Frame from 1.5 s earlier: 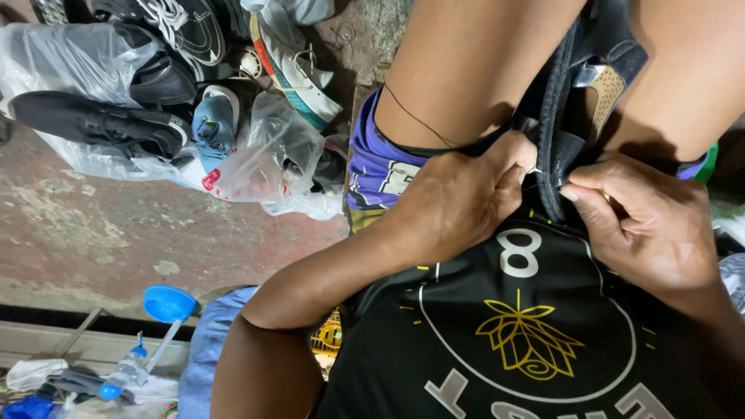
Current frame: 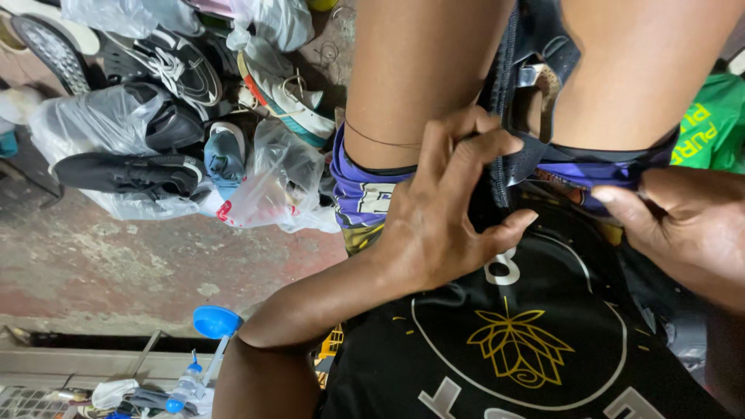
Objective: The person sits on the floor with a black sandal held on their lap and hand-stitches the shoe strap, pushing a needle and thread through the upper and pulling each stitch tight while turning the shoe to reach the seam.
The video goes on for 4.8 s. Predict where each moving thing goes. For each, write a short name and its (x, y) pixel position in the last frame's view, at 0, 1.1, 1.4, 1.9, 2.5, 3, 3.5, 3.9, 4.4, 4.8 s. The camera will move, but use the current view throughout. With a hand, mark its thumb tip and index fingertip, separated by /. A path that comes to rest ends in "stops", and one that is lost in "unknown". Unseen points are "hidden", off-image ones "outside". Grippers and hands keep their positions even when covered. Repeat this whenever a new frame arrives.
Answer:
black sandal: (526, 99) (528, 116) (507, 134) (507, 138) (512, 117) (506, 117) (506, 111) (506, 111) (520, 95) (517, 98)
stitching awl: hidden (576, 199) (544, 183) (621, 177) (601, 179) (548, 187) (589, 185) (547, 173) (587, 186) (566, 198)
black thread: (390, 142) (367, 147) (367, 147) (367, 147) (367, 147) (378, 138) (361, 136) (362, 135) (386, 146) (382, 145)
left hand: (531, 221)/(511, 138) (448, 187)/(460, 146) (489, 219)/(461, 157) (481, 214)/(461, 141) (454, 200)/(426, 152) (456, 207)/(438, 170) (450, 231)/(442, 182) (448, 221)/(444, 175) (518, 231)/(532, 141) (533, 251)/(498, 118)
right hand: (589, 190)/(632, 212) (529, 193)/(541, 164) (524, 191)/(530, 167) (575, 185)/(588, 153) (557, 179)/(566, 174) (537, 179)/(534, 164) (563, 181)/(570, 167) (533, 180)/(548, 167) (563, 217)/(552, 213) (553, 172)/(549, 142)

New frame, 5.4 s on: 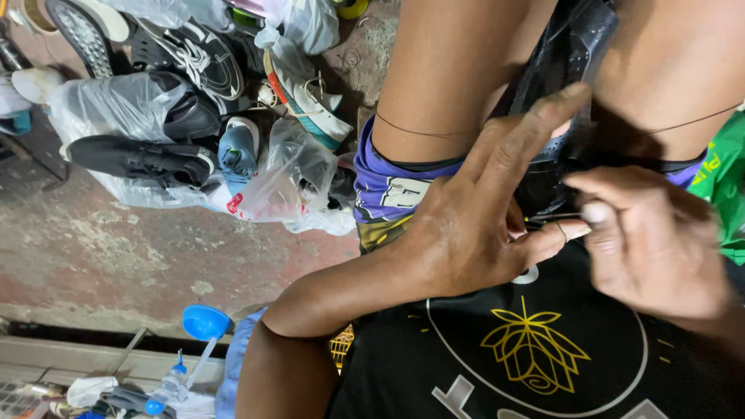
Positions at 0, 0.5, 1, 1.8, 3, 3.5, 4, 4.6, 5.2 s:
black sandal: (565, 99) (563, 90) (564, 90) (568, 106) (568, 106) (568, 106) (569, 94) (653, 7) outside
stitching awl: (570, 216) (581, 184) (574, 177) (640, 215) (665, 163) (680, 124) (670, 138) (714, 147) outside
black thread: (425, 134) (445, 126) (414, 116) (389, 121) (376, 106) (380, 93) (399, 123) (540, 104) hidden
left hand: (575, 239)/(547, 104) (472, 172)/(462, 162) (465, 171)/(411, 188) (484, 176)/(462, 160) (492, 178)/(453, 163) (495, 146)/(456, 146) (533, 198)/(488, 102) (606, 187)/(574, 81) outside
right hand: (595, 211)/(592, 182) (508, 216)/(556, 146) (504, 195)/(529, 142) (563, 222)/(619, 129) (649, 191)/(625, 210) (622, 152)/(632, 196) (655, 146)/(637, 176) (662, 153)/(709, 127) outside

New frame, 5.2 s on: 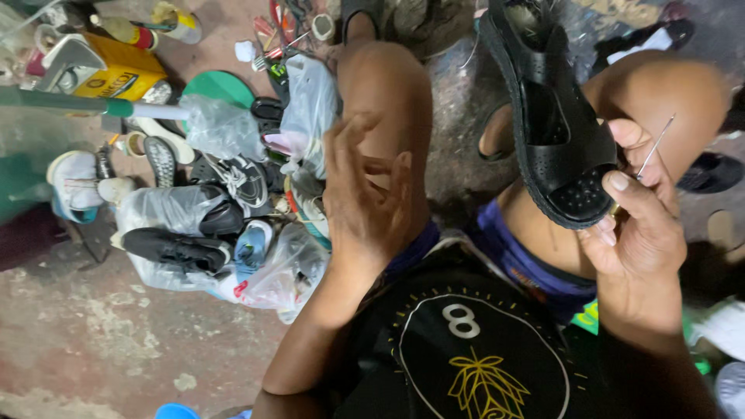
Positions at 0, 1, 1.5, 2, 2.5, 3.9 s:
black sandal: (549, 116) (575, 93) (567, 93) (549, 111) (538, 121) (534, 147)
stitching awl: (637, 177) (611, 134) (608, 139) (561, 145) (524, 149) (529, 181)
black thread: hidden (476, 130) (456, 141) (584, 122) (463, 149) hidden
left hand: (426, 156)/(409, 134) (494, 105)/(496, 113) (463, 100)/(473, 112) (471, 101)/(466, 120) (479, 106)/(463, 127) (480, 148)/(479, 148)
right hand: (619, 179)/(614, 142) (575, 125)/(613, 93) (609, 123)/(608, 112) (639, 164)/(633, 145) (555, 158)/(531, 140) (539, 220)/(523, 188)

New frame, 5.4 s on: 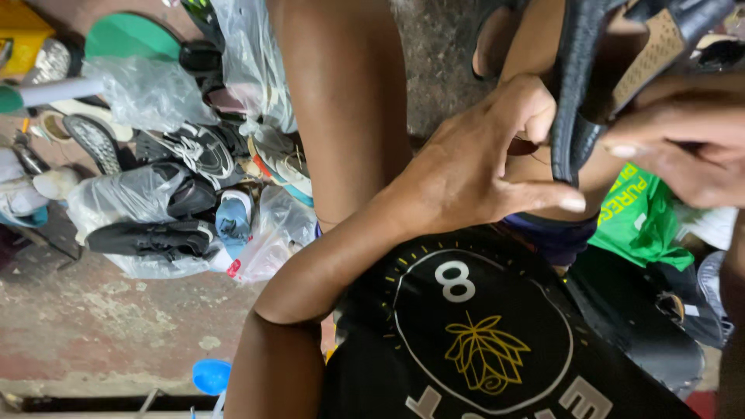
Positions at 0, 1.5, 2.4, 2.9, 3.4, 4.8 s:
black sandal: (605, 64) (612, 23) (568, 33) (583, 43) (606, 37) (596, 23)
black thread: (518, 145) (480, 79) hidden hidden hidden hidden
left hand: (579, 201)/(539, 130) (548, 153)/(525, 116) (528, 150)/(501, 122) (542, 170)/(514, 127) (545, 162)/(519, 119) (545, 163)/(503, 123)
right hand: (629, 150)/(618, 138) (602, 119)/(620, 106) (572, 119)/(564, 100) (579, 138)/(572, 124) (619, 131)/(611, 119) (603, 105)/(607, 92)

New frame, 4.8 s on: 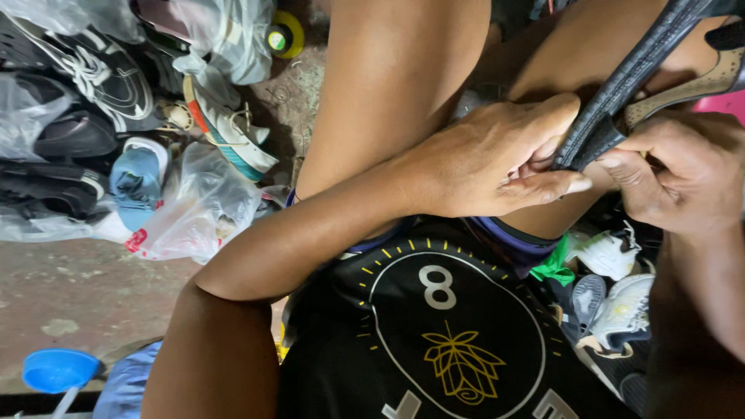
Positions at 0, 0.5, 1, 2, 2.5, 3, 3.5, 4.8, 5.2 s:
black sandal: (646, 76) (648, 60) (648, 55) (641, 38) (636, 31) (644, 15) (652, 45) (518, 156) (516, 158)
stitching awl: hidden hidden hidden (614, 119) (614, 111) (608, 94) (611, 130) (496, 216) (494, 216)
black thread: hidden hidden hidden hidden hidden hidden (533, 145) (386, 177) (383, 176)
left hand: (578, 193)/(548, 145) (581, 174)/(548, 137) (583, 170)/(552, 135) (570, 137)/(530, 120) (583, 117)/(598, 90) (583, 106)/(599, 78) (525, 164)/(522, 137) (452, 223)/(459, 200) (467, 229)/(462, 217)
right hand: (607, 149)/(613, 138) (586, 138)/(606, 125) (601, 133)/(611, 123) (623, 121)/(640, 117) (625, 90)/(644, 95) (619, 85)/(645, 92) (638, 122)/(646, 127) (506, 222)/(514, 210) (509, 224)/(519, 214)

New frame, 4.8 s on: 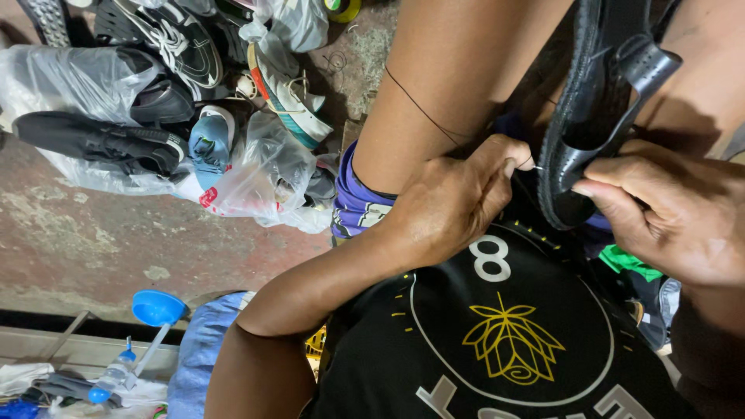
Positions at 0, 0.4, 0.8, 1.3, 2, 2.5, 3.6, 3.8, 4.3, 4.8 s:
black sandal: (600, 99) (597, 101) (595, 104) (608, 91) (603, 85) (596, 87) (566, 123) (565, 117) (558, 113) (562, 120)
stitching awl: (565, 173) (563, 174) (557, 175) hidden hidden hidden (551, 229) (553, 220) (551, 222) (549, 224)
black thread: (436, 125) (434, 125) (431, 124) (436, 121) (438, 116) (426, 113) (407, 127) (416, 121) (419, 115) (421, 113)
left hand: (509, 177)/(519, 151) (527, 185)/(522, 171) (520, 182)/(519, 168) (535, 171)/(535, 160) (553, 202)/(530, 151) (565, 200)/(528, 140) (527, 195)/(521, 135) (526, 188)/(522, 129) (512, 193)/(506, 120) (513, 191)/(510, 124)
right hand: (578, 180)/(589, 165) (581, 182)/(595, 170) (572, 194)/(593, 171) (567, 151)/(564, 121) (569, 174)/(576, 161) (570, 176)/(572, 163) (560, 239)/(553, 233) (574, 226)/(555, 219) (535, 219)/(546, 217) (545, 232)/(587, 236)

